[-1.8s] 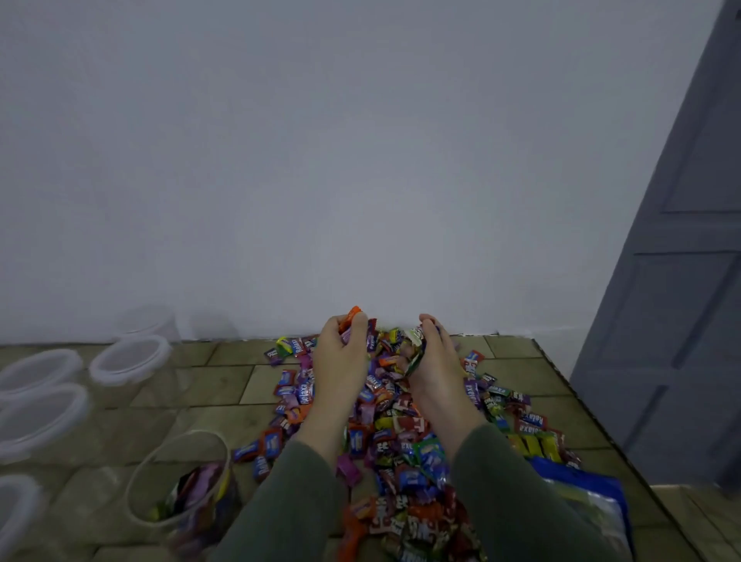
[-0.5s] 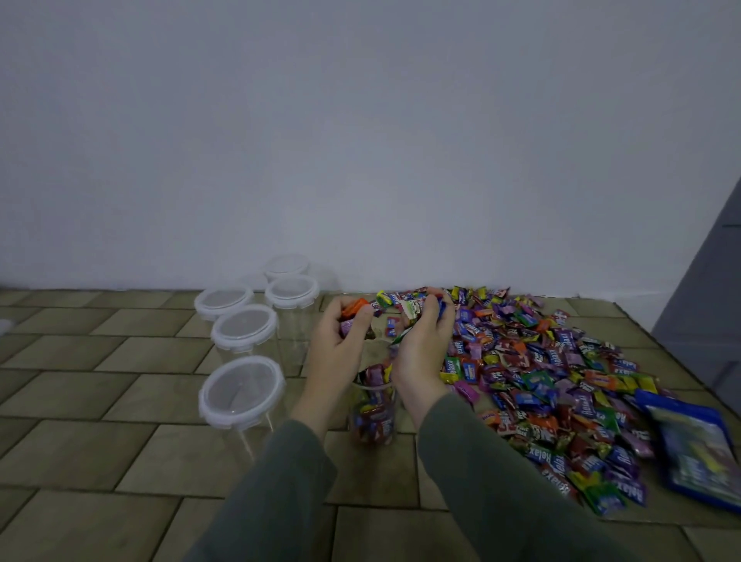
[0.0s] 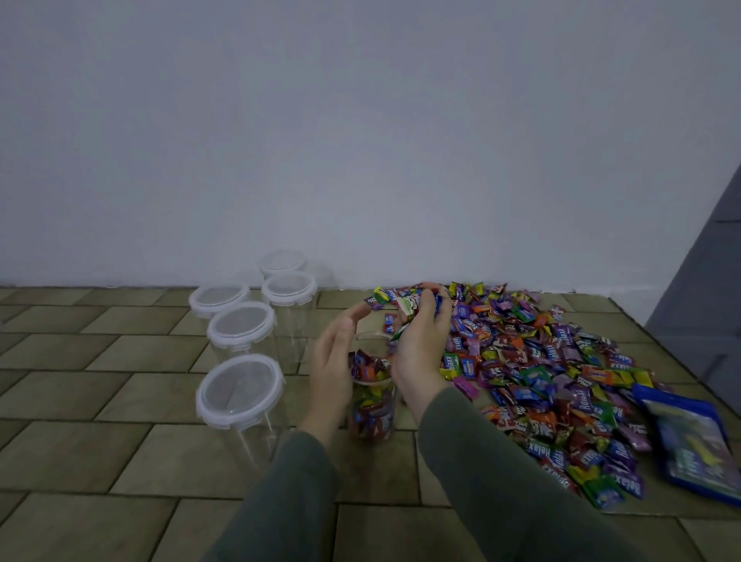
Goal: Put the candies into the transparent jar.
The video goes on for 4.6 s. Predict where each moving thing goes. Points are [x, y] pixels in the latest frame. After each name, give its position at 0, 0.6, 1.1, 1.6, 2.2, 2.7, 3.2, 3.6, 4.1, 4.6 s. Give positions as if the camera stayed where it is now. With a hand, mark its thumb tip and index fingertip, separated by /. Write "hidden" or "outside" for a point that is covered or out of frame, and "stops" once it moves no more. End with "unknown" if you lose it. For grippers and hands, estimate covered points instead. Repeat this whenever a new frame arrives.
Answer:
handful of wrapped candies: [409, 311] [397, 323] [374, 338] [373, 348] [372, 361] hidden hidden hidden hidden hidden
left hand: [347, 316]/[368, 306] [331, 323]/[375, 338] [337, 325]/[373, 334] [339, 327]/[366, 336] [334, 317]/[352, 312] [550, 435]/[536, 386] [601, 467]/[578, 409] [569, 460]/[541, 416] [537, 400]/[516, 379] [503, 378]/[497, 367]
right hand: [424, 291]/[423, 281] [386, 310]/[393, 299] [355, 312]/[341, 303] [352, 363]/[345, 363] [411, 326]/[407, 319] [553, 401]/[544, 395] [587, 418]/[591, 400] [568, 401]/[581, 382] [542, 386]/[541, 366] [551, 348]/[537, 350]

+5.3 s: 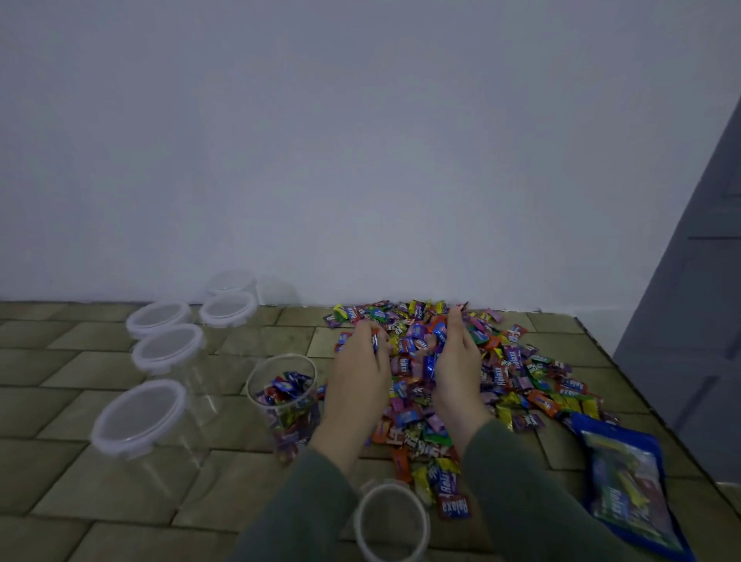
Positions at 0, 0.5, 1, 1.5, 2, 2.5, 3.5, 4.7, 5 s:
handful of wrapped candies: [375, 343] [268, 331] [254, 349] [272, 383] hidden hidden hidden hidden hidden
handful of wrapped candies: [440, 335] [343, 329] [303, 333] [289, 336] [275, 357] [263, 379] hidden hidden hidden
left hand: [381, 328]/[382, 335] [277, 316]/[285, 327] [274, 339]/[277, 338] [238, 342]/[279, 339] [239, 339]/[283, 348] [242, 340]/[283, 344] [248, 344]/[280, 349] [531, 456]/[537, 432] [545, 443]/[552, 430]
right hand: [454, 306]/[428, 315] [360, 292]/[340, 309] [327, 298]/[306, 310] [306, 296]/[286, 305] [268, 311]/[262, 322] [256, 344]/[257, 346] [270, 371]/[273, 364] [606, 399]/[599, 401] [608, 405]/[608, 408]

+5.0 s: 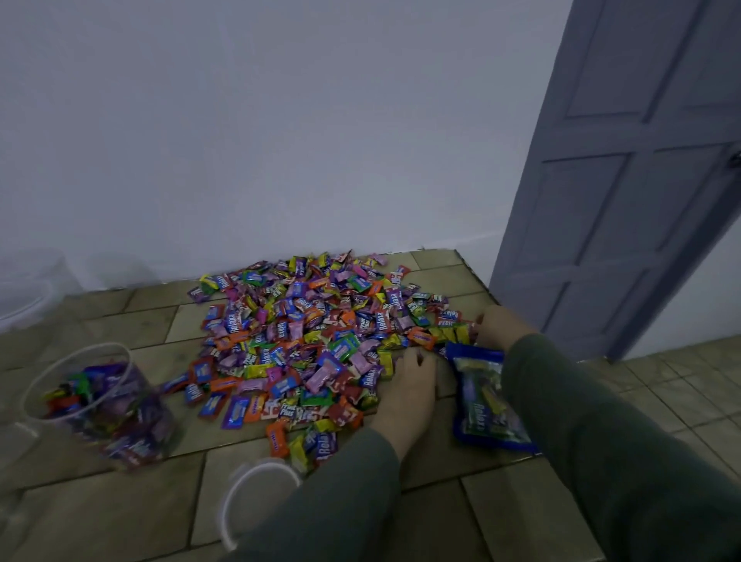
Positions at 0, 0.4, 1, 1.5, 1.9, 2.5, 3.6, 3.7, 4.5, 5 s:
transparent plastic jar: [102, 407] [102, 407] [102, 407] [102, 407] [102, 407] [102, 407] [102, 407] [102, 407] [95, 421] [101, 424]
handful of wrapped candies: hidden hidden [401, 323] [379, 318] [345, 304] [155, 291] [61, 376] [60, 384] hidden hidden
handful of wrapped candies: hidden [454, 318] [427, 324] [411, 325] [390, 298] [237, 293] [125, 313] [124, 314] [63, 375] [61, 389]
left hand: [425, 377]/[432, 362] [459, 356]/[428, 317] [403, 336]/[406, 317] [380, 325]/[385, 310] [345, 298]/[348, 293] [131, 292]/[141, 280] [27, 360]/[58, 335] outside/[49, 332] outside/[74, 342] outside/[82, 344]
right hand: [478, 328]/[479, 330] [449, 331]/[450, 311] [433, 340]/[423, 313] [413, 326]/[402, 325] [378, 299]/[382, 300] [215, 293]/[232, 295] [107, 310]/[126, 301] [103, 311]/[135, 292] [31, 380]/[56, 351] [32, 392]/[25, 372]

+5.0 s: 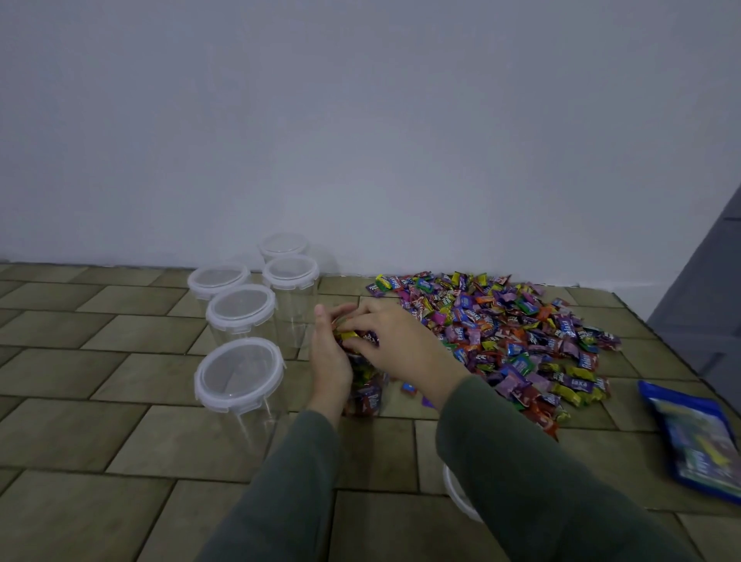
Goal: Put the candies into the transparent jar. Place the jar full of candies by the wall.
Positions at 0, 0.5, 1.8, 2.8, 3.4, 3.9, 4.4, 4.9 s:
transparent plastic jar: [364, 373] [366, 366] [372, 364] [362, 314] [356, 253] [339, 253] [342, 257] [342, 267]
round clip-on jar lid: [461, 491] [461, 491] [476, 475] [425, 359] [374, 323] [357, 324] [362, 319] [364, 310]
left hand: [320, 303]/[361, 308] [324, 303]/[361, 308] [412, 372]/[361, 334] [396, 326]/[346, 286] [381, 265]/[339, 236] [363, 261]/[323, 240] [365, 263]/[320, 247] [338, 322]/[308, 311]
right hand: [343, 335]/[333, 320] [368, 331]/[359, 304] [467, 439]/[458, 435] [438, 333]/[435, 339] [386, 298]/[382, 305] [372, 307]/[365, 309] [373, 301]/[373, 302] [368, 310]/[367, 305]

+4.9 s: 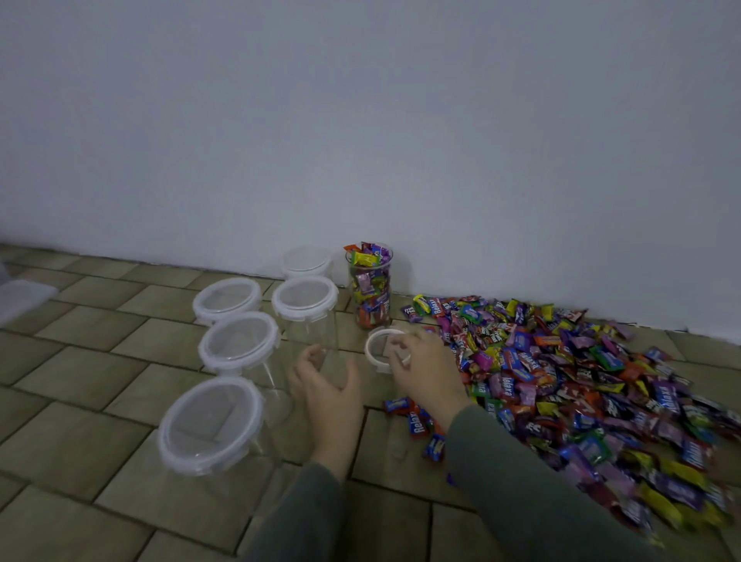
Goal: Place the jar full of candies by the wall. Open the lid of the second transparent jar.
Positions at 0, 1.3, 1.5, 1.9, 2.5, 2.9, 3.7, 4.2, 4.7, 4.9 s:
transparent plastic jar: [310, 327] [382, 429] [389, 432] [389, 436] [389, 430] [395, 441] [377, 453] [389, 419] stops
round clip-on jar lid: [306, 295] [382, 390] [390, 395] [389, 400] [384, 411] [394, 407] [363, 451] [389, 408] [389, 411] [382, 424]
left hand: [353, 361]/[320, 345] [413, 453]/[349, 395] [415, 464]/[355, 403] [419, 467]/[370, 408] [422, 479]/[375, 400] [421, 495]/[380, 397] [417, 499]/[380, 414] [410, 471]/[376, 417] [414, 460]/[381, 410] [426, 461]/[381, 415]
right hand: [391, 348]/[393, 340] [425, 440]/[428, 409] [427, 448]/[430, 414] [446, 378]/[439, 425] [407, 380]/[434, 384] [385, 349]/[398, 379] [342, 406]/[344, 414] [356, 430]/[350, 361] [351, 420]/[354, 361] [343, 441]/[339, 366]

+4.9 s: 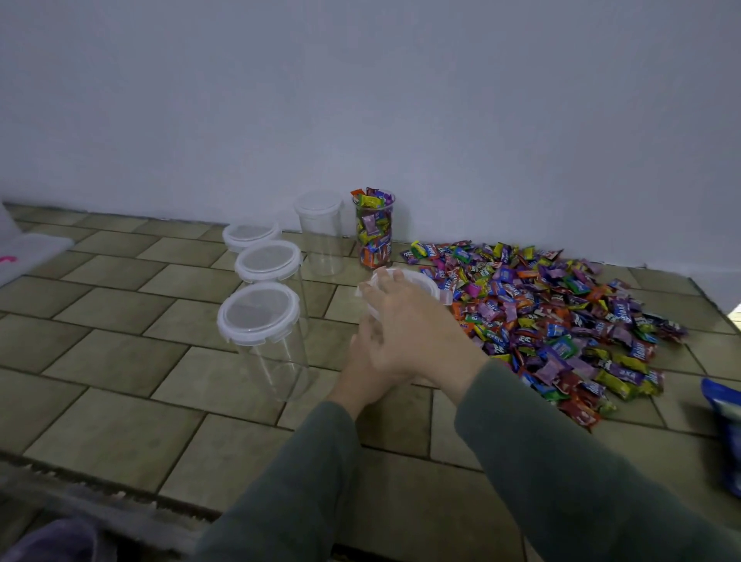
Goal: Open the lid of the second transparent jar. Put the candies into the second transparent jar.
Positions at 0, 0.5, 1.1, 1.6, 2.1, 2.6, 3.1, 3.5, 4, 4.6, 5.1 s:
transparent plastic jar: [397, 324] [392, 326] [366, 313] stops
round clip-on jar lid: [403, 289] [393, 283] [433, 402] [419, 406] [429, 413] stops
handful of wrapped candies: hidden hidden hidden hidden hidden hidden hidden hidden [433, 273] [436, 272] [449, 266]
handful of wrapped candies: hidden hidden hidden hidden hidden hidden [434, 249] [420, 257] [440, 258] [450, 254] [501, 233]
left hand: [429, 348]/[389, 327] [417, 365]/[385, 317] [401, 354]/[347, 319] [398, 353]/[339, 313] [399, 367]/[364, 338] [463, 335]/[430, 308] [493, 305]/[446, 282] [479, 304]/[446, 272] [461, 297]/[447, 281] [453, 285]/[444, 277] [471, 279]/[461, 283]
right hand: [366, 323]/[360, 270] [406, 292]/[392, 272] [442, 365]/[436, 374] [422, 370]/[428, 373] [423, 354]/[426, 352] [455, 304]/[451, 307] [440, 259]/[434, 255] [416, 260]/[406, 253] [431, 259]/[432, 253] [441, 254]/[452, 264] [487, 223]/[487, 245]

